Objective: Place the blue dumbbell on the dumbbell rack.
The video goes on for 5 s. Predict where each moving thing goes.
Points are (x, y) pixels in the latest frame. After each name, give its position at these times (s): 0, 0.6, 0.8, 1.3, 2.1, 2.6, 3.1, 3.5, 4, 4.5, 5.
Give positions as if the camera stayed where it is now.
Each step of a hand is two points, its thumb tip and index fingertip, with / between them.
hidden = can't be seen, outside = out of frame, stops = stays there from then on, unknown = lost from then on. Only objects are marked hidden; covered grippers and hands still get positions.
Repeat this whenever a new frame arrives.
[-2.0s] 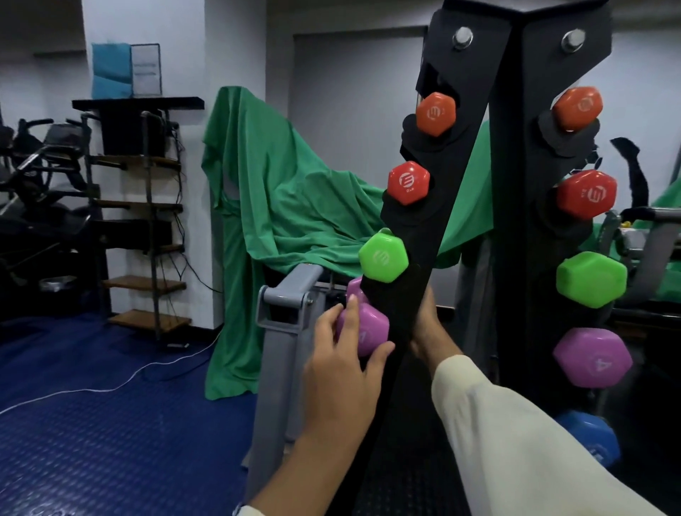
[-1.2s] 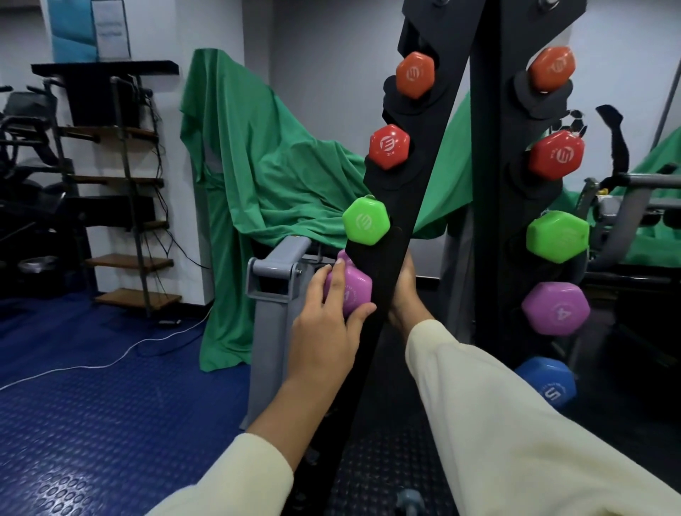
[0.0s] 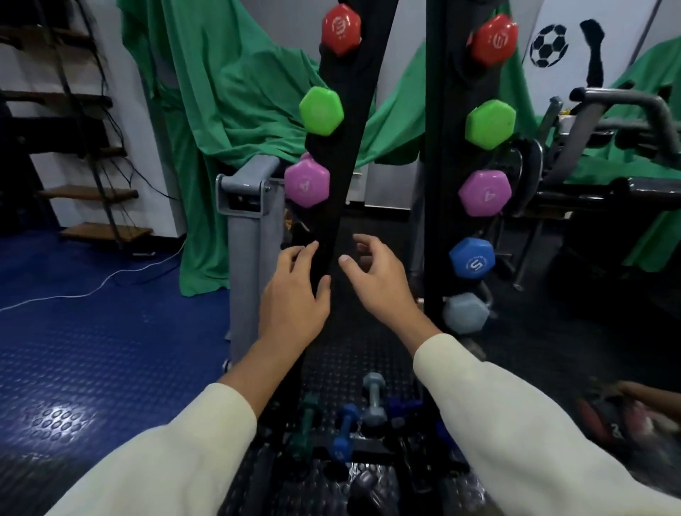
blue dumbbell: (344, 432) (344, 432) (344, 432) (344, 432) (346, 423) (347, 417) (355, 390) (366, 342) (343, 289) (276, 231) (287, 218)
left hand: (327, 275)/(314, 241) (326, 408)/(316, 388) (325, 414)/(317, 397) (348, 423)/(332, 414) (352, 434)/(342, 445) (343, 434)/(337, 432) (342, 404)/(341, 394) (349, 349)/(341, 335) (317, 284)/(298, 274) (250, 214)/(245, 214) (275, 194)/(272, 191)
right hand: (342, 255)/(353, 236) (355, 387)/(364, 378) (355, 404)/(364, 395) (355, 407)/(360, 401) (352, 407)/(358, 402) (352, 396)/(366, 383) (364, 377)/(377, 373) (385, 332)/(391, 337) (372, 271)/(370, 275) (313, 259)/(311, 224) (295, 244)/(311, 219)

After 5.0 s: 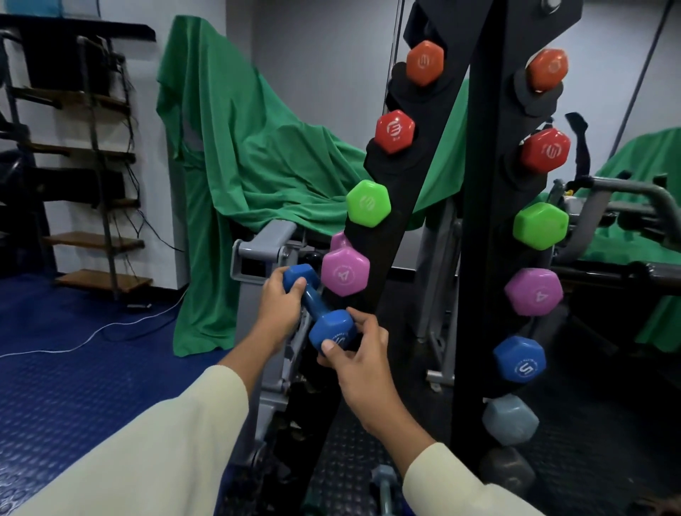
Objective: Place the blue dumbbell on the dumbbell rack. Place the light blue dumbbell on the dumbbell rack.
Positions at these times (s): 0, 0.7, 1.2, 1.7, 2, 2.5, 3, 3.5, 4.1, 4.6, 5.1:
blue dumbbell: (317, 306) (319, 310) (320, 313) (324, 326) (327, 326) (333, 325) (332, 325) (334, 326) (335, 326) (325, 330) (325, 330)
left hand: (304, 278)/(300, 273) (315, 280)/(315, 270) (326, 286)/(326, 274) (330, 291)/(341, 297) (293, 297)/(302, 294) (353, 338)/(321, 314) (353, 342)/(322, 314) (352, 343)/(323, 314) (355, 344)/(327, 312) (356, 386)/(324, 334) (365, 493)/(359, 464)
right hand: (327, 340)/(344, 311) (334, 340)/(338, 305) (331, 335)/(335, 301) (332, 337)/(343, 309) (391, 315)/(384, 309) (362, 283)/(342, 290) (364, 288)/(345, 294) (358, 287)/(344, 295) (370, 305)/(350, 318) (360, 352)/(350, 359) (387, 441)/(381, 445)

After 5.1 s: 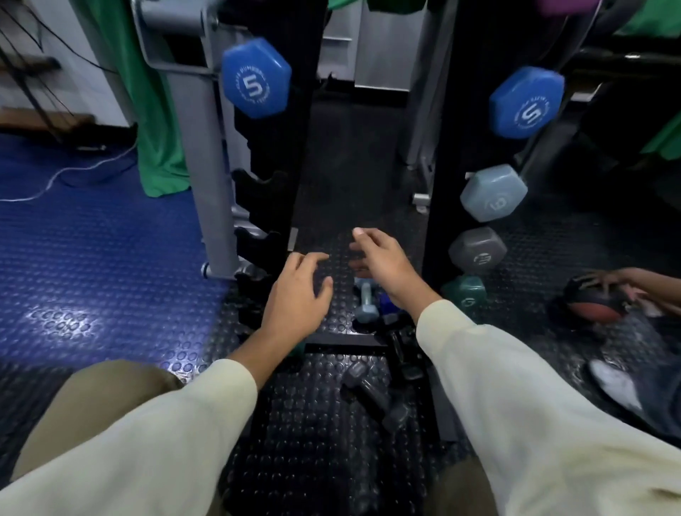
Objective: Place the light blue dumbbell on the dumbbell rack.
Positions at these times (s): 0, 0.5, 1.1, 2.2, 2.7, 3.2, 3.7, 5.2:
light blue dumbbell: (365, 299) (365, 299) (365, 299) (364, 290) (358, 294) (335, 333) (336, 333) (295, 280)
left hand: (330, 275)/(324, 253) (334, 309)/(327, 297) (337, 321)/(332, 313) (331, 316)/(328, 312) (328, 313)/(326, 310) (326, 330)/(312, 307) (317, 329)/(311, 320) (267, 290)/(247, 270)
right hand: (354, 230)/(349, 237) (360, 295)/(360, 301) (362, 314)/(364, 317) (347, 309)/(369, 307) (341, 311)/(359, 310) (356, 345)/(341, 329) (347, 339)/(359, 331) (341, 271)/(335, 259)

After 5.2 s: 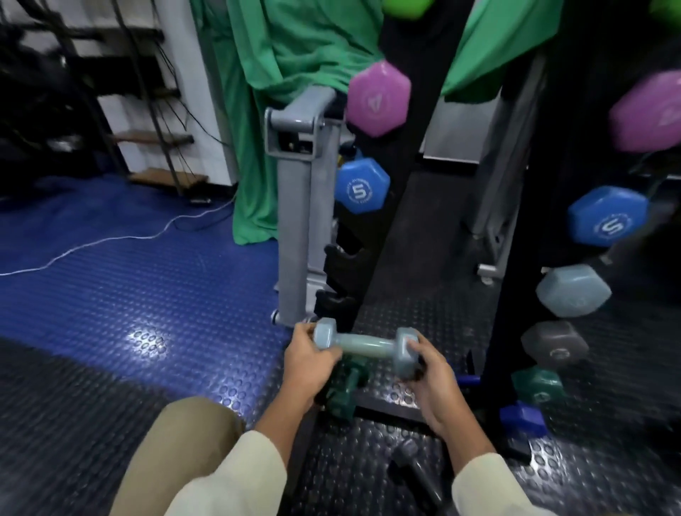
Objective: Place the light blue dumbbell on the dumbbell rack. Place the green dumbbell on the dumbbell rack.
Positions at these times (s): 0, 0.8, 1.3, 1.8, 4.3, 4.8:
light blue dumbbell: (365, 345) (342, 228) (353, 237) (354, 236) (371, 256) (283, 240)
left hand: (340, 351)/(324, 330) (308, 182)/(299, 175) (322, 184)/(330, 181) (330, 187)/(338, 190) (373, 257)/(329, 243) (384, 306)/(371, 274)
right hand: (409, 344)/(403, 331) (334, 267)/(357, 236) (337, 264)/(355, 229) (342, 252)/(356, 224) (363, 207)/(356, 218) (398, 260)/(390, 258)

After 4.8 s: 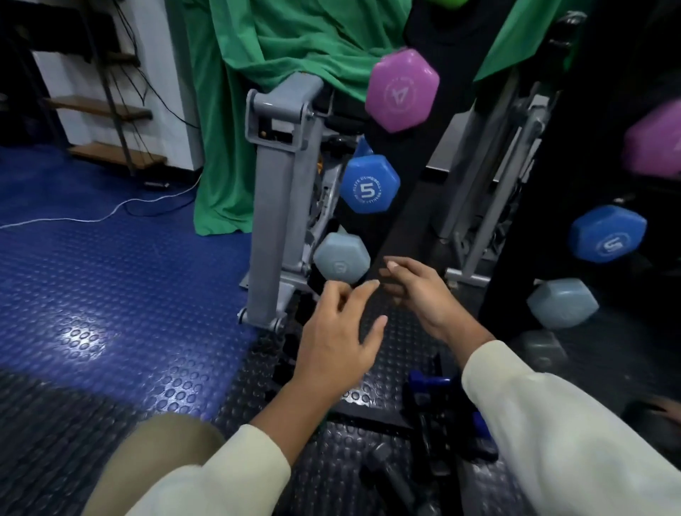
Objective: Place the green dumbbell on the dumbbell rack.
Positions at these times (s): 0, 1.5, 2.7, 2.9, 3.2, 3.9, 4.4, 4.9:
dark green dumbbell: (322, 388) (322, 388) (324, 384) (323, 385) (324, 385) (379, 422) (349, 398) (288, 341)
left hand: (382, 315)/(369, 280) (395, 480)/(398, 433) (335, 393)/(305, 387) (333, 398)/(313, 392) (328, 400)/(318, 395) (361, 434)/(363, 397) (325, 405)/(316, 364) (251, 334)/(257, 313)
right hand: (391, 265)/(382, 262) (413, 486)/(419, 497) (378, 431)/(383, 423) (373, 435)/(375, 428) (371, 436)/(372, 430) (394, 417)/(398, 407) (379, 391)/(380, 384) (314, 384)/(322, 342)

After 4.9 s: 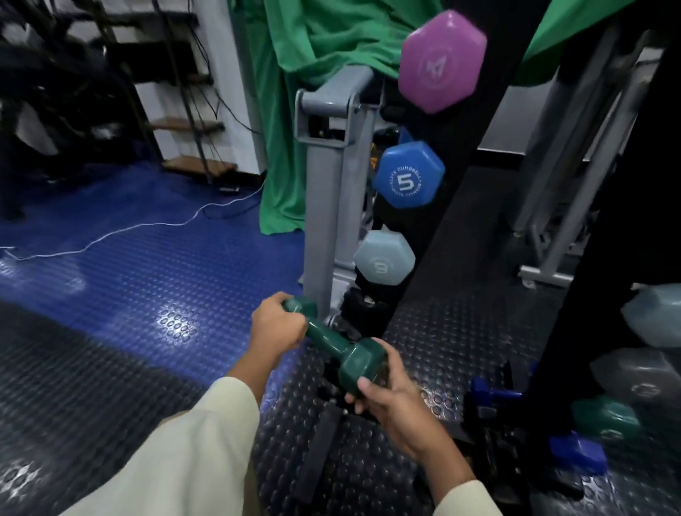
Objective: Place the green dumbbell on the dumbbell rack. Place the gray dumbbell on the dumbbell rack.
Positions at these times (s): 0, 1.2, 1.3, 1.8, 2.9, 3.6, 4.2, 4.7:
dark green dumbbell: (332, 342) (352, 273) (355, 274) (366, 294) (364, 297) (363, 297) (363, 306) (363, 306)
left hand: (296, 332)/(303, 312) (348, 253)/(349, 233) (354, 249)/(357, 233) (343, 239)/(351, 233) (371, 297)/(355, 314) (370, 294)/(347, 305) (448, 383)/(407, 364) (476, 429)/(446, 403)
right hand: (356, 388)/(365, 345) (341, 314)/(364, 282) (349, 314)/(369, 284) (432, 277)/(423, 276) (402, 259)/(397, 261) (396, 261)/(398, 263) (455, 355)/(449, 362) (501, 443)/(497, 449)

